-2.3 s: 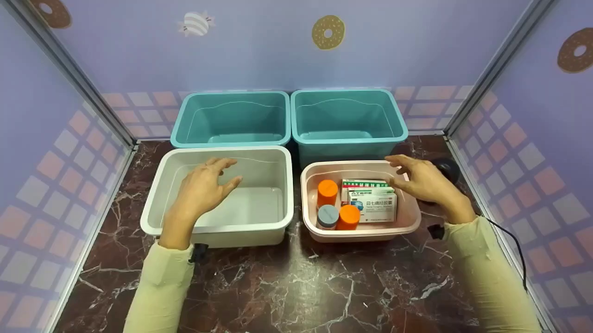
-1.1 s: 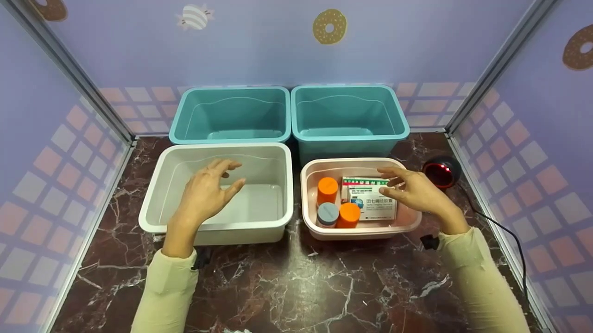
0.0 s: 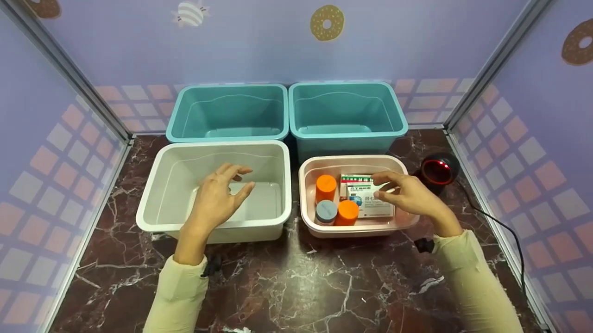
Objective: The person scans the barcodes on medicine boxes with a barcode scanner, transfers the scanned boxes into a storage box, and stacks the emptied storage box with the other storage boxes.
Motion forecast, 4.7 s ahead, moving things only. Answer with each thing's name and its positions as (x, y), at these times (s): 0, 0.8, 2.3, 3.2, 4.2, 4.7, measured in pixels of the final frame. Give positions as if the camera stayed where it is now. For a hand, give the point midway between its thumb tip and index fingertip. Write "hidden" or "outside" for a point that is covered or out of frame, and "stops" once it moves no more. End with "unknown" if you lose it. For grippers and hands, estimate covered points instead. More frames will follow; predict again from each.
left hand: (251, 175) (261, 182) (288, 196) (302, 204) (323, 222) (326, 226)
right hand: (370, 184) (364, 190) (358, 197) (358, 199) (355, 201) (354, 203)

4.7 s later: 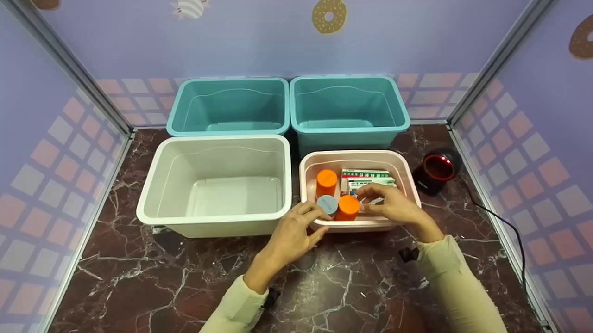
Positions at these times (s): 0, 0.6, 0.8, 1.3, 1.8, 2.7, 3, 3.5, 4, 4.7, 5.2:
orange medicine bottle: (347, 208) (347, 208) (347, 208) (347, 208) (347, 208) (348, 207) (350, 205) (355, 200) (364, 191) (384, 180) (404, 173)
right hand: (355, 198) (354, 200) (354, 200) (349, 203) (346, 204) (347, 204) (349, 201) (355, 194) (365, 184) (385, 173) (406, 164)

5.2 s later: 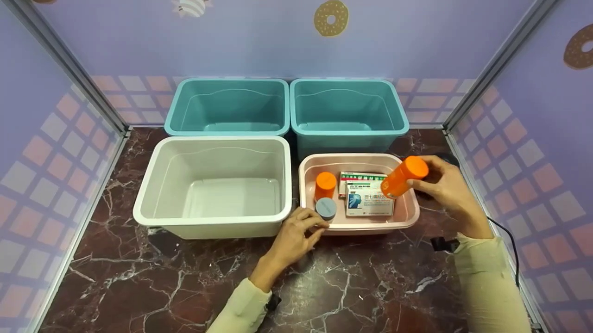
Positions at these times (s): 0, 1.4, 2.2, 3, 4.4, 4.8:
orange medicine bottle: (404, 177) (437, 172) (439, 174) (438, 177) (442, 177) (444, 177)
right hand: (405, 168) (441, 162) (442, 164) (442, 166) (447, 166) (449, 167)

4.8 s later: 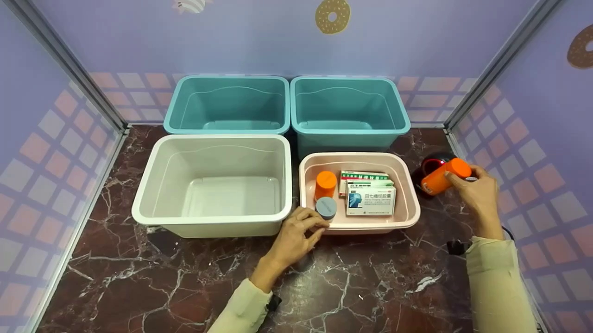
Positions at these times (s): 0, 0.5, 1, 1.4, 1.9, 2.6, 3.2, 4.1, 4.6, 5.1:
right hand: (451, 166) (454, 167) (455, 168) (457, 169) (454, 167) (453, 167) (453, 168) (442, 167) stops

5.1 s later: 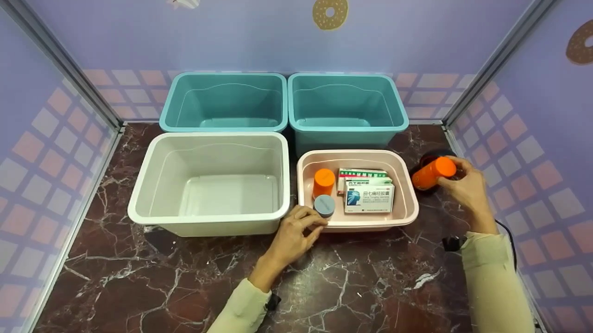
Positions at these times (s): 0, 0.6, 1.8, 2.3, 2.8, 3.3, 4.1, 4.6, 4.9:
orange medicine bottle: (434, 173) (438, 176) (445, 176) (443, 175) (442, 173) (440, 165) (430, 144) (426, 133) (423, 129)
right hand: (437, 165) (444, 166) (456, 167) (453, 166) (451, 163) (447, 154) (438, 134) (433, 123) (430, 118)

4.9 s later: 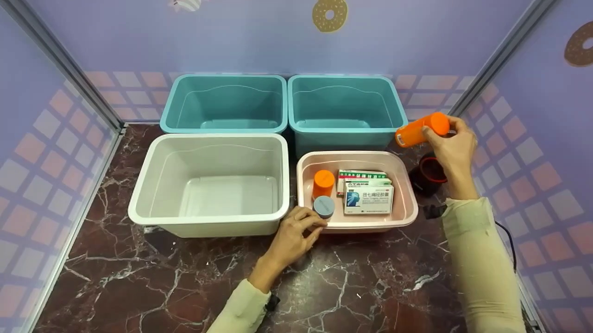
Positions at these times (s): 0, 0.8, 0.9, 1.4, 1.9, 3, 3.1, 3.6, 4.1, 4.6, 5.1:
orange medicine bottle: (422, 130) (410, 118) (409, 117) (404, 113) (398, 110) (383, 114) (381, 114) (378, 115) (375, 116) (364, 121) (364, 121)
right hand: (429, 120) (417, 108) (415, 107) (410, 102) (403, 99) (385, 105) (384, 106) (379, 107) (376, 110) stops

